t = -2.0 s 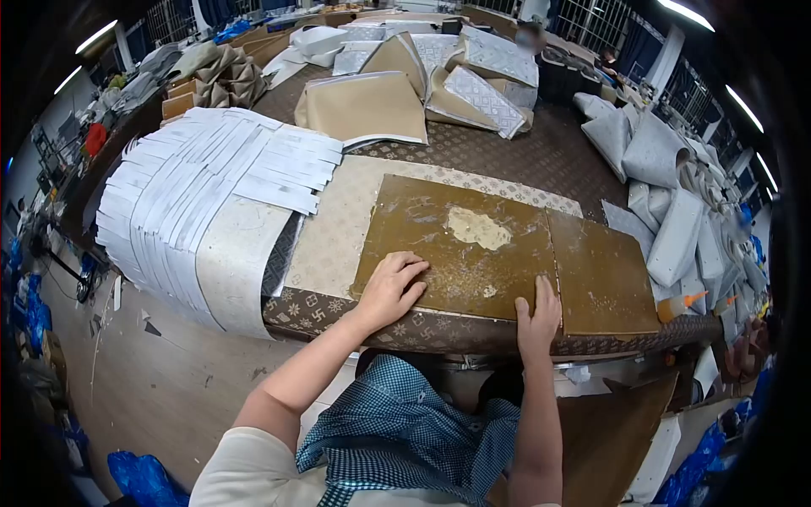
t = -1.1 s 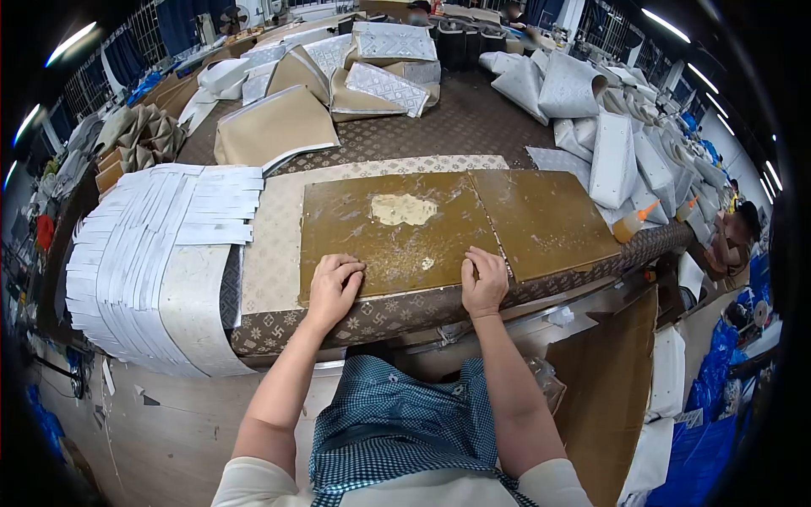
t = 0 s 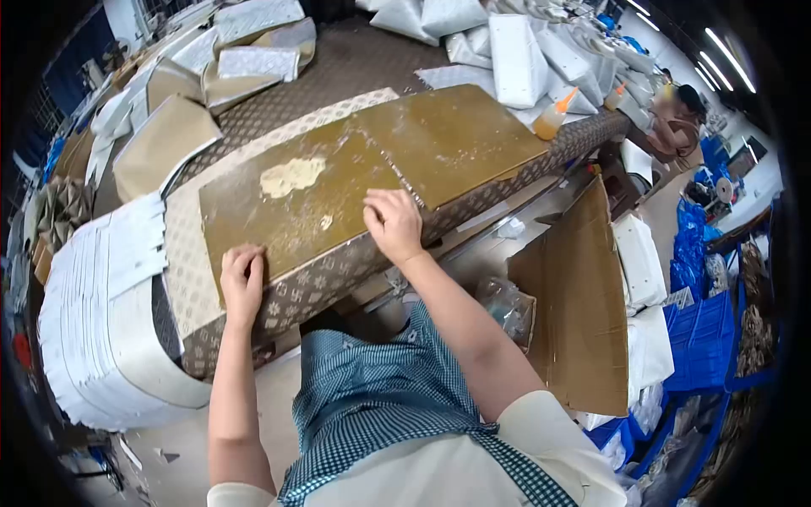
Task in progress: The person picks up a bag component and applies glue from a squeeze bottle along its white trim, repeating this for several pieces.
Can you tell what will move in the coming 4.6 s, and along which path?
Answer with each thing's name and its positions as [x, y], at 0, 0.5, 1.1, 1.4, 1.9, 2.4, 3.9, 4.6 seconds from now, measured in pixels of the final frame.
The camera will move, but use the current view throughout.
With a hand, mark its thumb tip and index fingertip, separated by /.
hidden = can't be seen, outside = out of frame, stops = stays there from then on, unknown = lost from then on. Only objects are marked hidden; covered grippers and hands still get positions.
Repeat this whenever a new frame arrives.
glue squeeze bottle with orange nozzle: [550, 120] [551, 119] [365, 112] [288, 97] [316, 110] [336, 99] [382, 59] [369, 80]
beige bag piece with white trim: [165, 146] [165, 146] [165, 146] [165, 146] [163, 148] [182, 59] [236, 68] [200, 194]
left hand: [256, 259]/[259, 253] [285, 226]/[282, 205] [365, 87]/[327, 70] [289, 71]/[279, 70] [200, 135]/[204, 140] [161, 58]/[165, 60] [181, 72]/[191, 70] [193, 272]/[199, 270]
right hand: [372, 208]/[372, 203] [541, 108]/[574, 107] [359, 134]/[367, 117] [302, 72]/[289, 106] [327, 78]/[309, 106] [359, 68]/[329, 87] [400, 34]/[382, 52] [383, 57]/[367, 70]

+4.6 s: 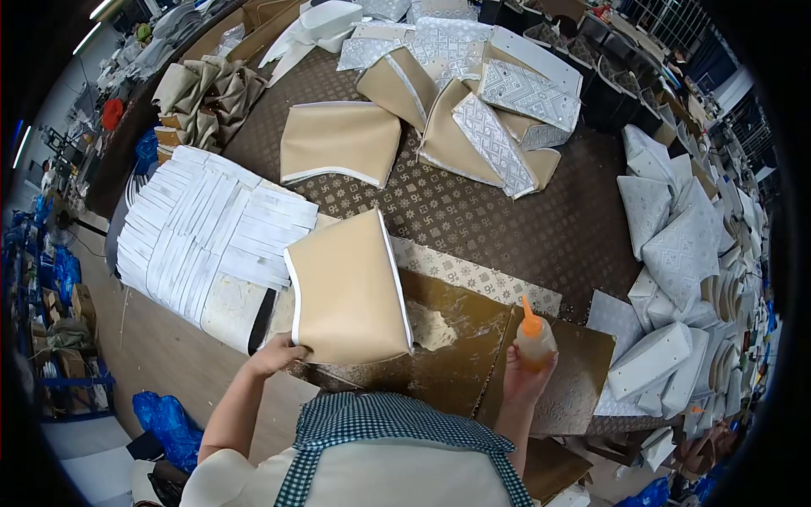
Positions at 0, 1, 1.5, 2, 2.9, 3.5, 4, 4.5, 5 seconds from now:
glue squeeze bottle with orange nozzle: [535, 341] [527, 310] [526, 321] [521, 333] [534, 327] [562, 357] [585, 422] [620, 431] [631, 377]
beige bag piece with white trim: [348, 289] [372, 258] stops
beige bag piece with white trim: [338, 143] [338, 128] [337, 164] [314, 275] [303, 256] stops
beige bag piece with white trim: [398, 86] [398, 86] [398, 86] [398, 86] [368, 111] [511, 215] [550, 378] [528, 348] [521, 342]
left hand: [305, 353]/[311, 346] [350, 157]/[346, 154] [271, 128]/[277, 122] [280, 365]/[282, 362] [402, 152]/[403, 149] [427, 127]/[425, 125] [492, 342]/[504, 339] [443, 339]/[468, 329] [433, 335]/[454, 324]
right hand: [555, 354]/[543, 331] [551, 314]/[534, 296] [554, 328]/[535, 305] [546, 342]/[528, 320] [557, 331]/[542, 308] [588, 378]/[574, 334] [598, 443]/[601, 409] [625, 464]/[644, 421] [636, 392]/[662, 380]

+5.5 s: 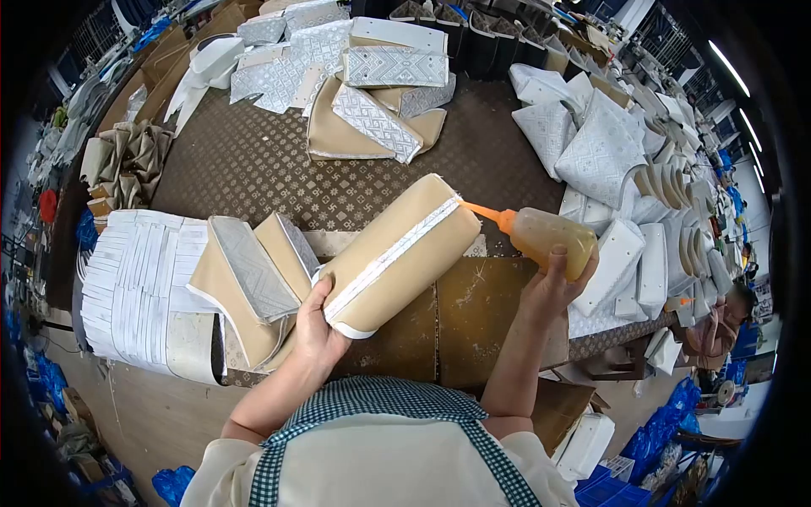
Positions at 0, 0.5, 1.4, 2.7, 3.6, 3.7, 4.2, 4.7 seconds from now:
glue squeeze bottle with orange nozzle: [549, 240] [542, 235] [526, 257] [526, 266] [550, 298] [558, 302] [588, 322] [607, 338]
beige bag piece with white trim: [398, 255] [397, 253] [397, 249] hidden [373, 230] [397, 245] [492, 220] [520, 247]
right hand: [561, 247]/[585, 234] [554, 240]/[577, 228] [536, 269]/[566, 249] [534, 282]/[571, 258] [567, 312]/[577, 288] [576, 319]/[583, 294] [605, 344]/[607, 319] [620, 357]/[622, 335]

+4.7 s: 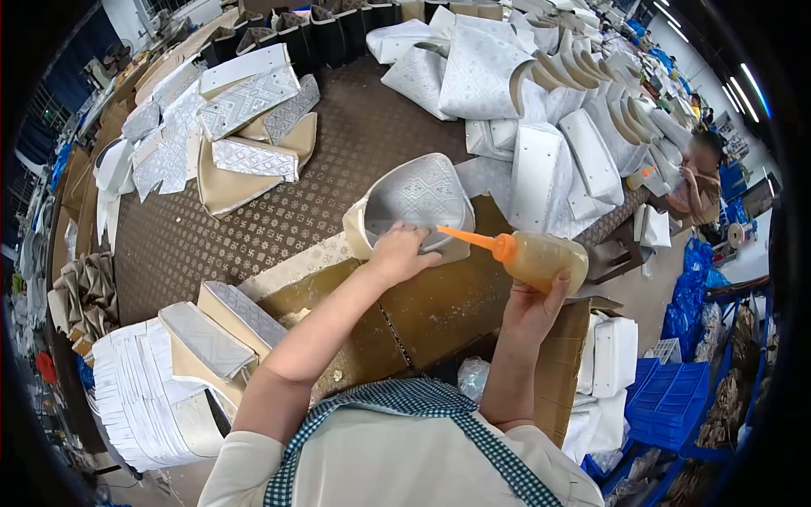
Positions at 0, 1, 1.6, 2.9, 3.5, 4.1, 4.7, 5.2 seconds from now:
glue squeeze bottle with orange nozzle: [542, 260] [532, 235] [424, 214] [405, 245] [378, 288] [396, 269] [422, 250] [462, 230]
beige bag piece with white trim: [408, 209] [340, 261] [321, 279] [325, 274] [330, 267] [330, 267] [336, 256] [152, 205]
left hand: [442, 260]/[425, 230] [276, 319]/[294, 289] [251, 336]/[277, 313] [247, 334]/[275, 309] [246, 330]/[278, 304] [245, 328]/[276, 302] [255, 302]/[278, 285] [83, 227]/[96, 219]
right hand: [566, 276]/[562, 249] [561, 248]/[558, 213] [435, 220]/[464, 183] [415, 253]/[445, 205] [388, 299]/[417, 233] [401, 288]/[433, 227] [437, 261]/[450, 219] [481, 236]/[477, 212]

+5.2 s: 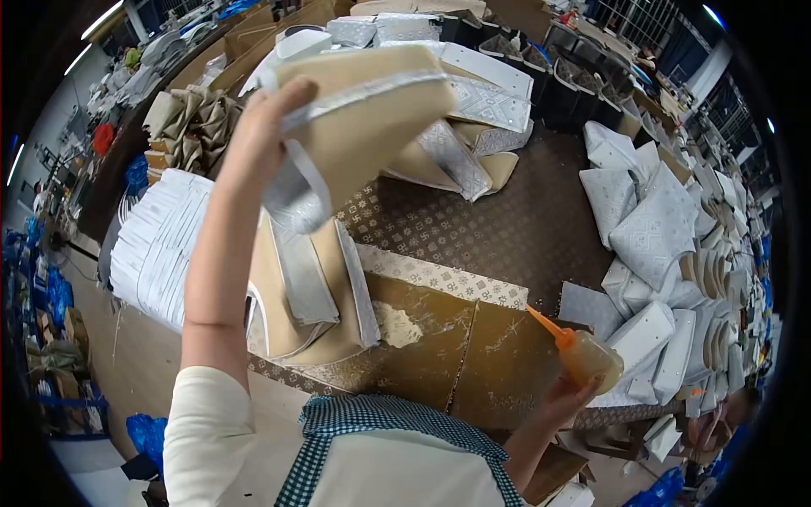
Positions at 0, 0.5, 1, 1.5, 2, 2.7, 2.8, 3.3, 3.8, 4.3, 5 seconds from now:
glue squeeze bottle with orange nozzle: [588, 360] [577, 319] [578, 317] [584, 339] [590, 380] [605, 371] [609, 371] [595, 336] [597, 319] [591, 323] [573, 346]
beige bag piece with white trim: [355, 120] [301, 159] stops
beige bag piece with white trim: [416, 165] [416, 165] [403, 147] [419, 243] [437, 248] [487, 263] [480, 277] [470, 307] stops
left hand: [307, 83]/[319, 88] [389, 187]/[387, 178] [428, 185]/[430, 184] [467, 319]/[482, 293] [498, 266]/[496, 257] [426, 283]/[442, 270] [422, 303]/[440, 287] [400, 342]/[426, 324] unknown
right hand: [600, 376]/[603, 354] [594, 329]/[592, 314] [593, 326]/[593, 311] [600, 353]/[602, 331] [606, 397]/[609, 372] [620, 392]/[626, 361] [622, 391]/[630, 362] [604, 350]/[627, 335] [603, 330]/[629, 320] [597, 336]/[621, 328] [581, 364]/[611, 337]

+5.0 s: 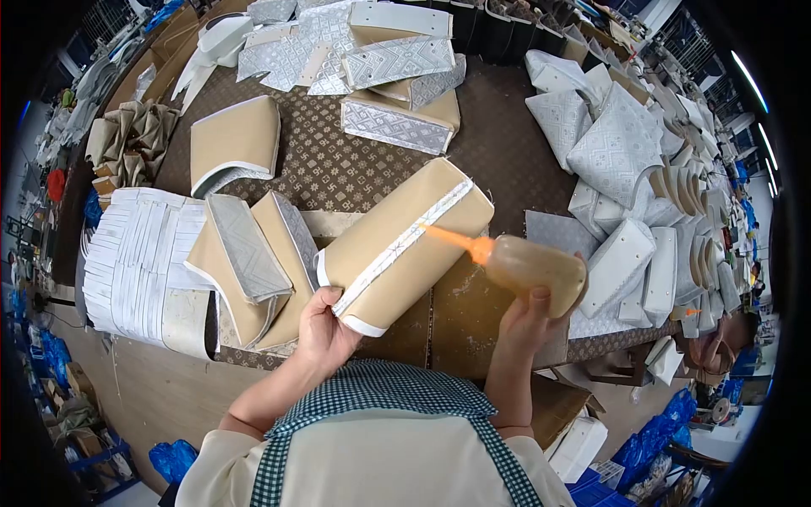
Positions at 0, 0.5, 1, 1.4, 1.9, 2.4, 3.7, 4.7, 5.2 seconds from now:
glue squeeze bottle with orange nozzle: [533, 271] [530, 285] [492, 312] [493, 312] [522, 286] [554, 276] [583, 301] [577, 295] [563, 310]
beige bag piece with white trim: [404, 245] [405, 246] [406, 246] [407, 245] [406, 237] [356, 189] [425, 214] [431, 250] [434, 267]
left hand: [338, 292]/[362, 273] [340, 291]/[366, 271] [345, 287]/[369, 269] [345, 285]/[368, 267] [342, 278]/[367, 258] [307, 186]/[324, 170] [354, 166]/[366, 164] unknown
right hand: [544, 291]/[578, 257] [535, 314]/[579, 272] [507, 344]/[557, 280] [512, 337]/[557, 281] [533, 315]/[576, 270] [567, 295]/[597, 267] [604, 329]/[615, 290] [587, 308]/[611, 299] [573, 328]/[603, 302]

